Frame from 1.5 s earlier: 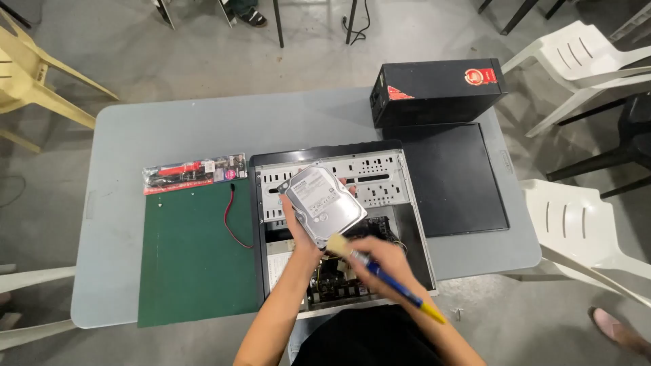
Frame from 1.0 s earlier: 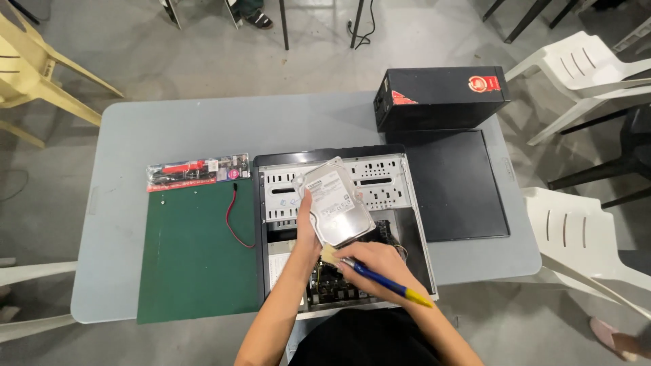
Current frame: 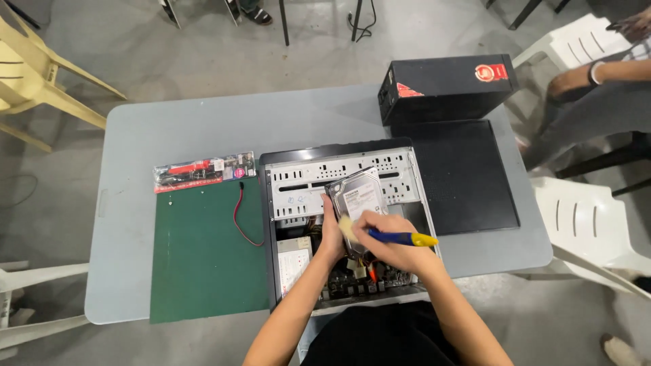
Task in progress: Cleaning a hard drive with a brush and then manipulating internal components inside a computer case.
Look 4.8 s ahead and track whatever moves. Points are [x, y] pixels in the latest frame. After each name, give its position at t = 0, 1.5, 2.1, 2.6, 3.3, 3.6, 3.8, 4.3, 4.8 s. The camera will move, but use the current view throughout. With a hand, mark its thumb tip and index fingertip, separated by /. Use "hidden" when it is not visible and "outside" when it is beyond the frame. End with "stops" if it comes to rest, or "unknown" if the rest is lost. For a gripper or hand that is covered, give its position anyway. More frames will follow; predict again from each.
hard drive with blue circuit board: [360, 206] [361, 210] [359, 213] [346, 206] [345, 209] [358, 223] [364, 226] [352, 206] [359, 213]
blue and yellow paintbrush: [387, 236] [424, 217] [424, 225] [407, 229] [393, 221] [411, 227] [422, 219] [386, 243] [389, 251]
left hand: [322, 198]/[344, 203] [361, 200]/[335, 198] [359, 215]/[349, 203] [312, 188]/[333, 179] [302, 192]/[334, 182] [343, 194]/[379, 181] [340, 204]/[403, 211] [325, 183]/[372, 188] [331, 218]/[343, 223]
right hand: [357, 232]/[359, 237] [405, 186]/[404, 185] [396, 190]/[394, 187] [379, 205]/[377, 207] [372, 230]/[379, 232] [394, 232]/[387, 218] [404, 221]/[398, 220] [357, 233]/[349, 235] [358, 237]/[357, 244]

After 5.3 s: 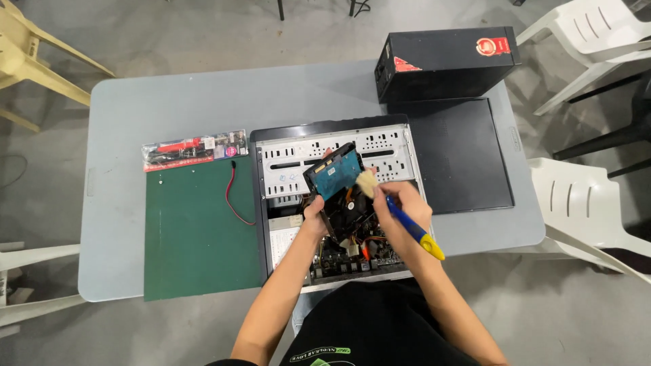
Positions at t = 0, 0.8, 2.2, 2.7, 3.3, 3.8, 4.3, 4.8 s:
hard drive with blue circuit board: [341, 193] [346, 198] [327, 186] [329, 190] [325, 190] [337, 193] [333, 190] [345, 195]
blue and yellow paintbrush: [400, 215] [401, 237] [386, 227] [404, 226] [397, 229] [404, 237] [384, 249] [393, 233]
left hand: [319, 190]/[349, 175] [324, 206]/[336, 154] [300, 179]/[345, 155] [306, 168]/[350, 154] [297, 194]/[314, 141] [316, 197]/[332, 187] [317, 180]/[361, 156] [313, 203]/[334, 155]
right hand: [375, 190]/[378, 190] [364, 213]/[364, 218] [357, 210]/[361, 212] [379, 201]/[378, 200] [367, 214]/[373, 219] [377, 210]/[384, 221] [346, 233]/[355, 243] [365, 208]/[369, 218]

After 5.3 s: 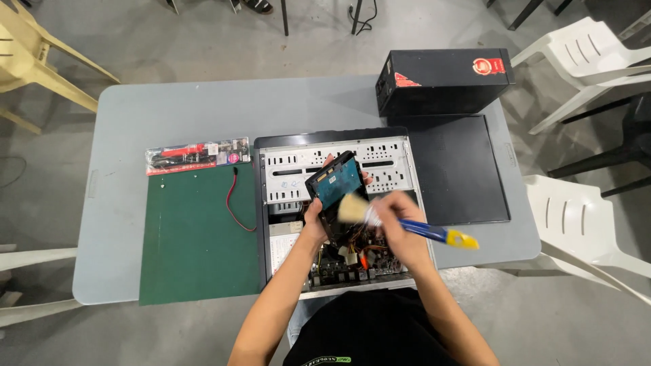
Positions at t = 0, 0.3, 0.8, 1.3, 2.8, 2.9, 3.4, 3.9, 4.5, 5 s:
hard drive with blue circuit board: [340, 194] [337, 191] [339, 197] [347, 197] [353, 202] [352, 204] [353, 202] [360, 206] [354, 199] [342, 194]
blue and yellow paintbrush: [408, 226] [388, 242] [393, 230] [387, 236] [392, 241] [384, 239] [403, 219] [415, 228] [414, 211] [412, 228]
left hand: [312, 204]/[332, 155] [304, 193]/[345, 161] [308, 193]/[339, 160] [316, 176]/[359, 166] [321, 176]/[346, 163] [323, 167]/[352, 166] [320, 194]/[350, 164] [339, 201]/[360, 169] [319, 203]/[353, 166] [299, 163]/[342, 157]
right hand: [374, 201]/[375, 213] [353, 220]/[358, 230] [370, 200]/[370, 210] [350, 228]/[357, 236] [357, 220]/[360, 228] [348, 223]/[352, 232] [385, 196]/[387, 199] [396, 194]/[399, 208] [393, 187]/[393, 194] [384, 204]/[389, 215]

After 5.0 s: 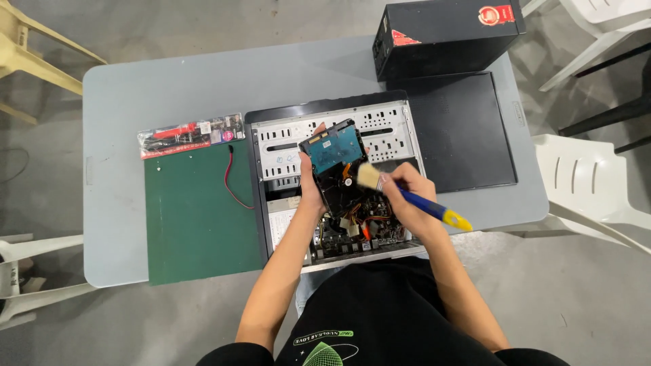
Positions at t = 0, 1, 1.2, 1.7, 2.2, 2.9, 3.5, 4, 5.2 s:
blue and yellow paintbrush: [413, 199] [393, 207] [406, 202] [403, 204] [392, 203] [397, 208] [370, 225] [396, 199] [381, 222]
left hand: [292, 137]/[338, 129] [304, 149]/[343, 143] [303, 154]/[341, 148] [284, 146]/[327, 133] [285, 146]/[319, 128] [296, 139]/[335, 132] [306, 160]/[337, 130] [305, 165]/[333, 133] [285, 140]/[326, 128]
right hand: [383, 176]/[389, 187] [366, 197]/[374, 205] [378, 180]/[383, 189] [381, 174]/[382, 183] [356, 194]/[361, 207] [366, 192]/[372, 200] [341, 218]/[355, 226] [371, 176]/[372, 180] [346, 205]/[348, 214]

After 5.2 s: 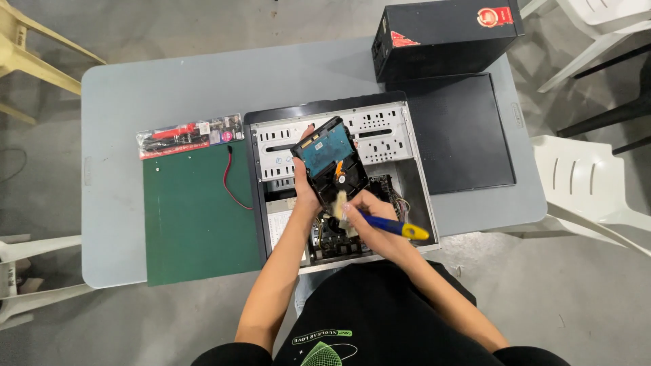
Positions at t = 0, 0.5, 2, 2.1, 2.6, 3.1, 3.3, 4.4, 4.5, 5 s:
hard drive with blue circuit board: [330, 164] [349, 171] [359, 181] [358, 180] [350, 175] [349, 179] [352, 178] [356, 182] stops
blue and yellow paintbrush: [379, 223] [386, 222] [406, 197] [419, 189] [411, 194] [418, 188] [412, 195] [418, 186] [424, 189] [433, 186]
left hand: [284, 140]/[325, 129] [310, 156]/[340, 139] [337, 179]/[358, 147] [336, 179]/[358, 147] [312, 164]/[339, 136] [314, 150]/[342, 139] [312, 152]/[340, 138] [334, 154]/[346, 143] [339, 158]/[347, 141] [348, 162]/[339, 154]
right hand: [344, 205]/[346, 214] [347, 199]/[350, 207] [385, 169]/[383, 176] [407, 157]/[407, 168] [397, 167]/[394, 175] [402, 157]/[400, 165] [384, 168]/[387, 175] [393, 160]/[389, 168] [403, 160]/[400, 170] [407, 158]/[398, 165]

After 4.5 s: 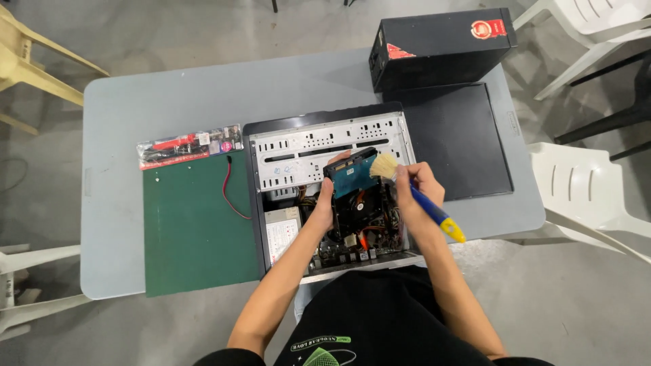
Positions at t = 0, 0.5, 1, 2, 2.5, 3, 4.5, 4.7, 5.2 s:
hard drive with blue circuit board: [356, 190] [357, 190] [368, 221] [353, 169] [326, 169] [332, 170] [325, 170] [328, 171] [313, 166]
blue and yellow paintbrush: [419, 197] [428, 194] [428, 201] [401, 211] [409, 229] [389, 242] [372, 254] [388, 253] [384, 251]
left hand: [335, 167]/[344, 150] [344, 170]/[336, 162] [337, 198]/[378, 166] [327, 163]/[343, 165] [305, 159]/[331, 160] [322, 157]/[340, 160] [314, 158]/[333, 163] [318, 156]/[334, 161] [303, 157]/[321, 155]
right hand: [398, 168]/[396, 178] [402, 166]/[394, 173] [388, 194]/[397, 189] [366, 175]/[399, 186] [390, 206]/[396, 169] [362, 203]/[371, 201] [345, 222]/[340, 225] [361, 210]/[353, 209] [353, 214]/[344, 215]

